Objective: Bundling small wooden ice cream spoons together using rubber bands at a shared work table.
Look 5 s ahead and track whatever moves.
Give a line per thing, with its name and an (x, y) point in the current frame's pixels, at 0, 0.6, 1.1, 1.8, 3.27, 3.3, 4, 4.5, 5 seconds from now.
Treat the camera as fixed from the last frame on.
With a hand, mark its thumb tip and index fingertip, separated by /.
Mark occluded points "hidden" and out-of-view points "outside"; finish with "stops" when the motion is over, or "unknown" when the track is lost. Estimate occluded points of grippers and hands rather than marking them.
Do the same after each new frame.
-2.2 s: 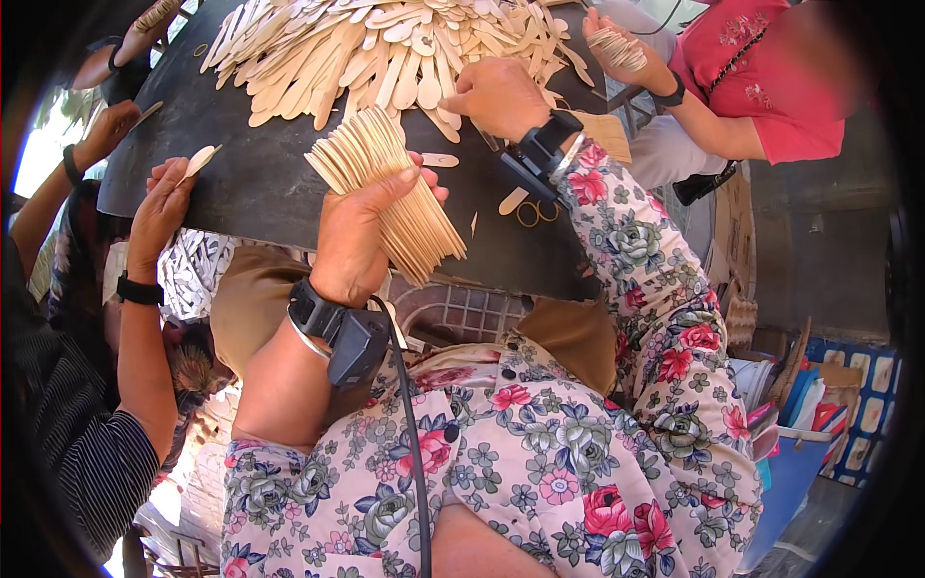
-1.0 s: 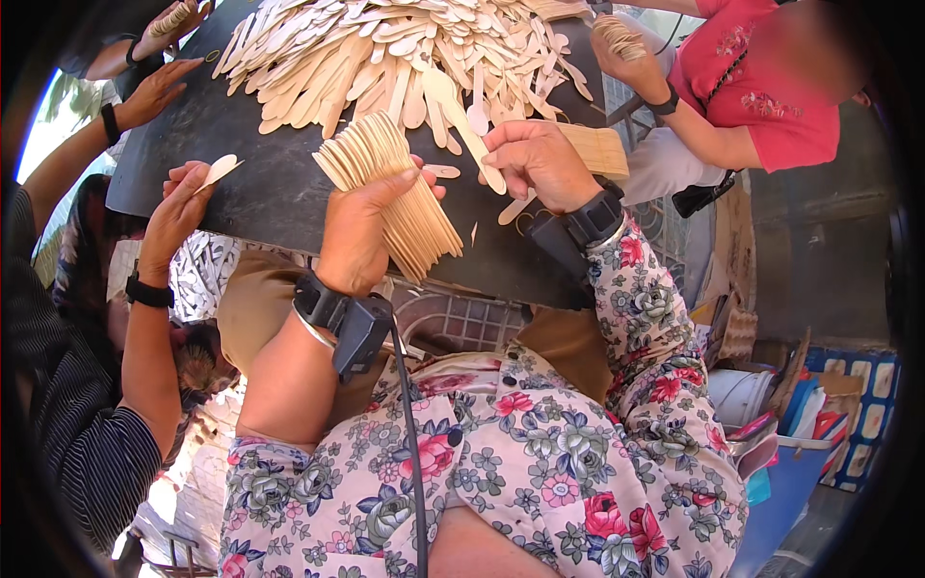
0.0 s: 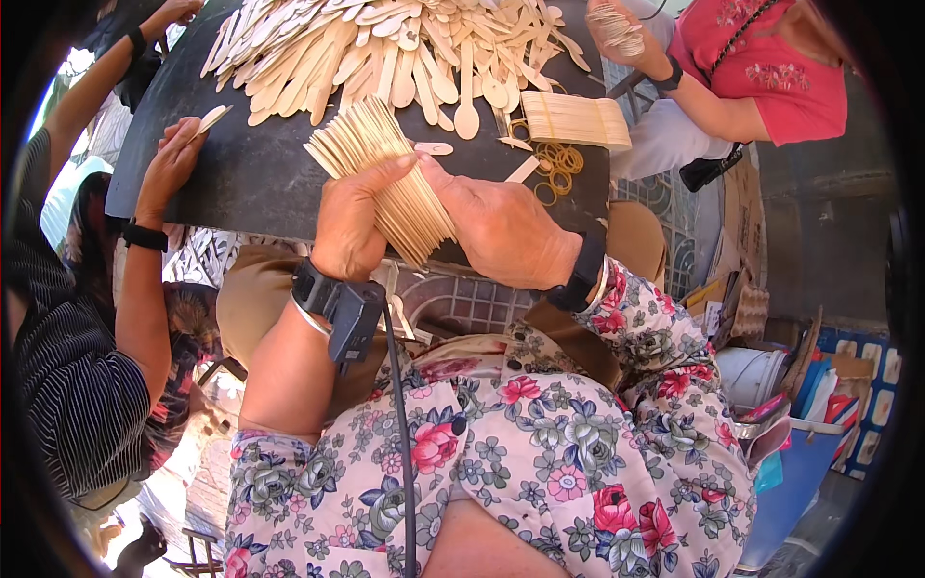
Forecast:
bundle of wooden spoons: (384, 181) (394, 177) (408, 184) (412, 188) (411, 180) (413, 182) stops
yellow rubber band: hidden hidden hidden hidden (553, 196) (553, 196) (539, 293) (555, 415) (561, 543)
left hand: (404, 163)/(410, 150) (422, 159)/(434, 148) (440, 177)/(444, 157) (450, 181)/(455, 159) (450, 180)/(443, 156) (453, 182)/(445, 158) (457, 192)/(449, 162) (457, 185)/(452, 162) (457, 193)/(459, 179)
right hand: (460, 220)/(431, 159) (449, 180)/(436, 145) (453, 197)/(426, 217) (445, 233)/(434, 233) (566, 210)/(570, 209) (561, 213)/(565, 213) (592, 315)/(574, 305) (661, 570)/(640, 571) (718, 545)/(669, 577)

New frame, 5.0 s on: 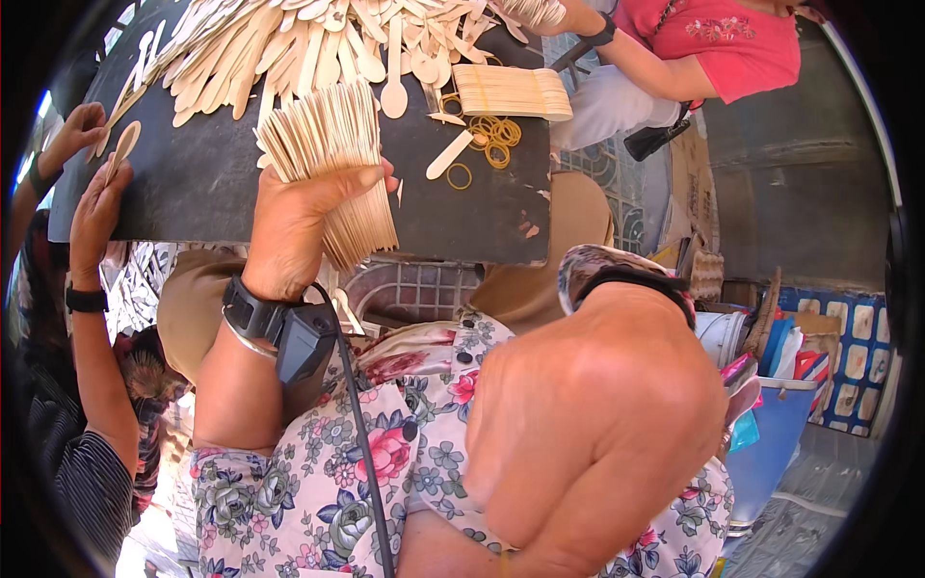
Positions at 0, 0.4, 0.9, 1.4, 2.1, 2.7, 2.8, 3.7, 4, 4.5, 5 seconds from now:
bundle of wooden spoons: (332, 169) (349, 180) (386, 199) (413, 206) (413, 187) (385, 137) (370, 129) (369, 134) (366, 143) (379, 159) (390, 176)
yellow rubber band: (506, 561) (460, 226) (463, 235) (444, 186) (424, 136) (402, 198) (395, 209) (376, 118) (377, 132) (398, 175) (417, 215)
left hand: (373, 172)/(377, 158) (393, 202)/(394, 166) (374, 207)/(377, 173) (390, 208)/(424, 143) (390, 194)/(405, 170) (385, 162)/(375, 135) (375, 147)/(360, 130) (352, 144)/(360, 112) (347, 155)/(354, 117) (360, 172)/(367, 135) (368, 185)/(377, 149)
right hand: (697, 555)/outside (457, 306)/(422, 147) (462, 268)/(460, 180) (443, 268)/(433, 172) (449, 253)/(431, 150) (430, 240)/(445, 245) (444, 269)/(456, 262) (425, 104)/(393, 106) (422, 106)/(389, 106) (428, 122)/(395, 120) (468, 145)/(414, 131)

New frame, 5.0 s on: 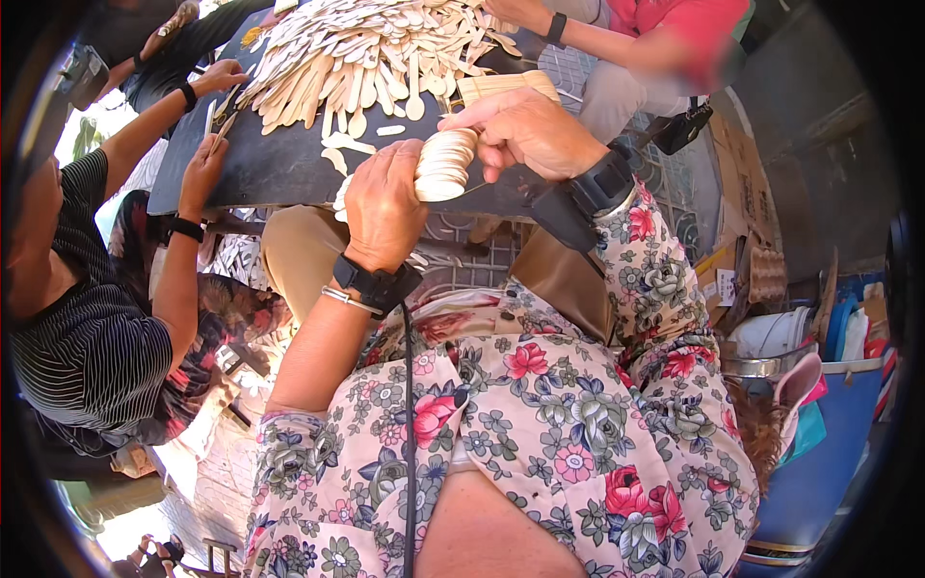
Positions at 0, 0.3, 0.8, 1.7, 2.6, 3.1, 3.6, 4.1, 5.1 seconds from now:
bundle of wooden spoons: (431, 166) (433, 156) (390, 195) (422, 190) (420, 180) (420, 184) (354, 145) (323, 121) (333, 86)
yellow rubber band: (454, 194) (449, 193) (388, 182) (409, 177) (393, 161) (390, 165) (311, 141) (285, 138) (297, 108)
broken wooden spoon pieces: (341, 147) (341, 147) (341, 147) (341, 147) (341, 147) (341, 147) (341, 147) (341, 147) (378, 145)
left hand: (417, 177)/(419, 146) (431, 173)/(424, 142) (418, 189)/(415, 172) (409, 187)/(419, 173) (380, 132)/(383, 148) (370, 131)/(379, 141) (282, 127)/(308, 124) (254, 137)/(275, 125) (267, 115)/(283, 103)
right hand: (485, 135)/(446, 131) (465, 150)/(442, 153) (436, 219)/(434, 212) (447, 254)/(439, 223) (555, 104)/(541, 83) (544, 98)/(531, 69) (495, 164)/(496, 160) (491, 150)/(494, 147) (390, 164)/(416, 144)

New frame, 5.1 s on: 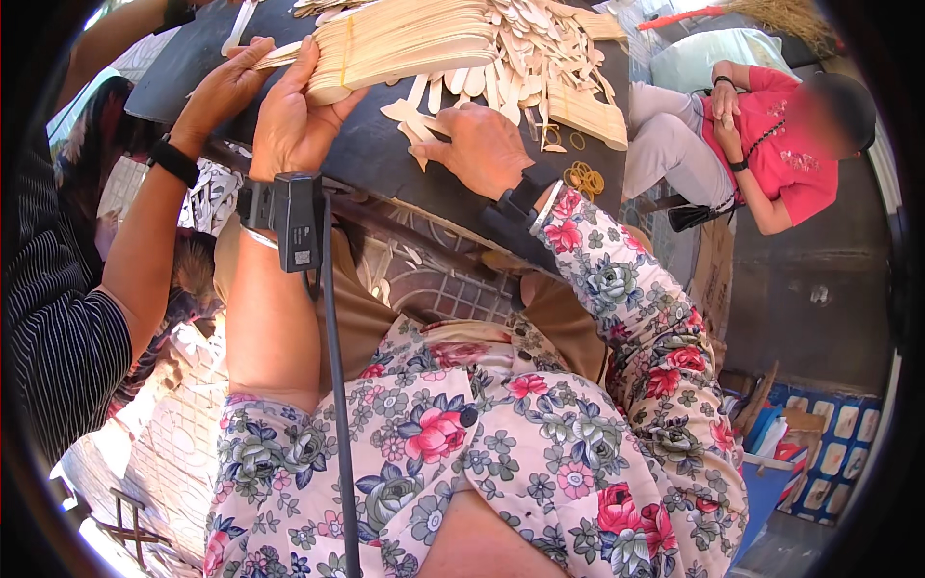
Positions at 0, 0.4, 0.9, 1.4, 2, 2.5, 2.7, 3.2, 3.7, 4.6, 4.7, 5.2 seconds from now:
bundle of wooden spoons: (400, 43) (408, 49) (403, 50) (405, 56) (417, 56) (417, 56) (415, 58) (414, 62) (396, 81) (466, 103) (466, 105) (438, 125)
yellow rubber band: (348, 51) (356, 55) (352, 57) (357, 60) (368, 58) (369, 58) (368, 58) (369, 60) (352, 77) hidden hidden hidden
broken wooden spoon pieces: (412, 126) (391, 128) (382, 176) (409, 160) (404, 141) (436, 176) (435, 173) (488, 165) (649, 148) hidden hidden hidden
left hand: (313, 44)/(333, 38) (315, 47)/(340, 40) (306, 53)/(332, 43) (316, 52)/(340, 46) (325, 45)/(351, 40) (328, 43)/(353, 40) (327, 45)/(351, 41) (334, 41)/(355, 40) (325, 58)/(346, 59) (493, 102)/(481, 46) (497, 131)/(491, 79) (474, 161)/(477, 101)
right hand: (419, 152)/(450, 139) (422, 153)/(437, 149) (418, 192)/(428, 183) (439, 174)/(445, 170) (423, 156)/(426, 159) (454, 165)/(459, 160) (450, 171)/(459, 159) (489, 194)/(491, 191) (629, 159)/(633, 163) (474, 146)/(478, 129) (455, 150)/(456, 131) (434, 169)/(434, 146)

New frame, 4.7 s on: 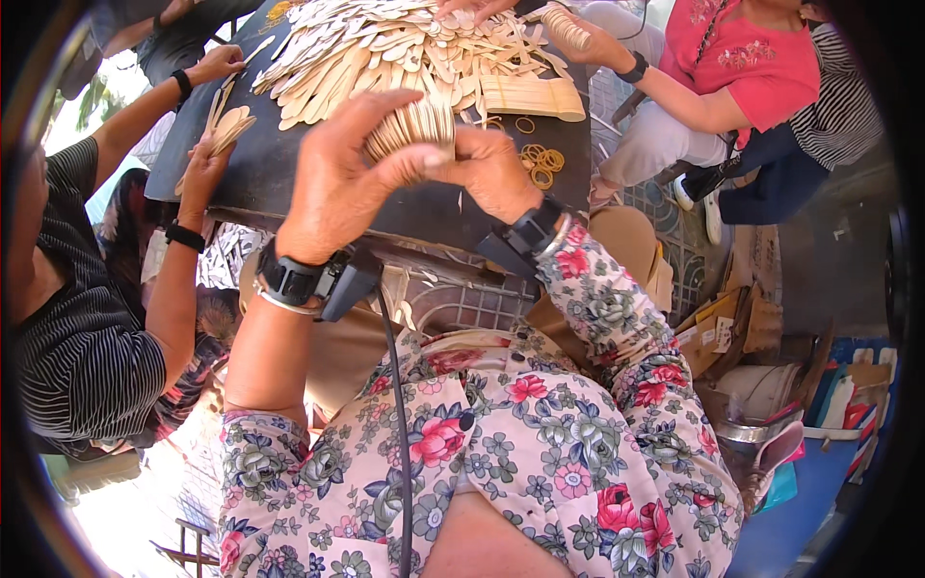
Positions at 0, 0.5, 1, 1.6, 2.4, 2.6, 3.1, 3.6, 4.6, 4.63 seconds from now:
bundle of wooden spoons: (412, 133) (398, 157) (416, 160) (456, 161) (435, 150) (427, 153) (426, 155) (422, 158) (406, 152) (406, 152)
yellow rubber band: hidden hidden (382, 153) (441, 191) (432, 184) (427, 188) (426, 184) (426, 179) (424, 186) (425, 187)
left hand: (431, 151)/(415, 105) (424, 184)/(417, 127) (368, 118)/(379, 118) (422, 192)/(430, 173) (428, 195)/(435, 170) (422, 200)/(427, 178) (441, 188)/(444, 162) (442, 158)/(444, 134) (428, 118)/(423, 117) (417, 112)/(413, 115)
right hand: (422, 175)/(422, 156) (416, 196)/(413, 175) (464, 177)/(457, 158) (467, 167)/(464, 157) (443, 197)/(443, 171) (441, 200)/(443, 173) (439, 202)/(441, 175) (429, 197)/(435, 171) (433, 193)/(443, 175) (437, 190)/(444, 173)

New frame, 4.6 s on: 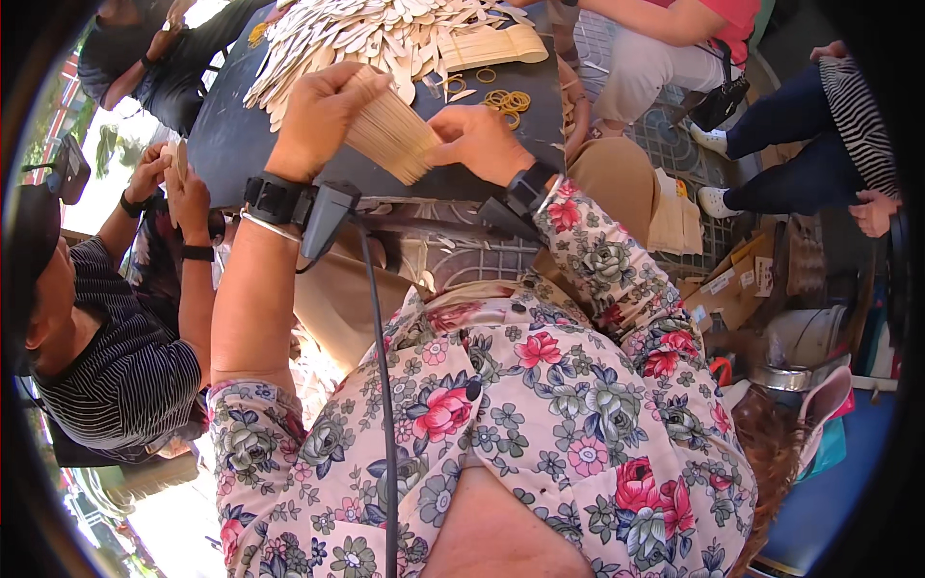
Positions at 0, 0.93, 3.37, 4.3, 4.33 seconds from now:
bundle of wooden spoons: (386, 127) (408, 158) (435, 167) (427, 173) (417, 170)
left hand: (382, 87)/(383, 90) (392, 166)/(363, 132) (441, 199)/(409, 136) (438, 204)/(407, 140) (431, 203)/(400, 141)
right hand: (428, 157)/(434, 139) (433, 185)/(434, 129) (462, 190)/(451, 132) (439, 175)/(443, 103) (435, 188)/(437, 117)

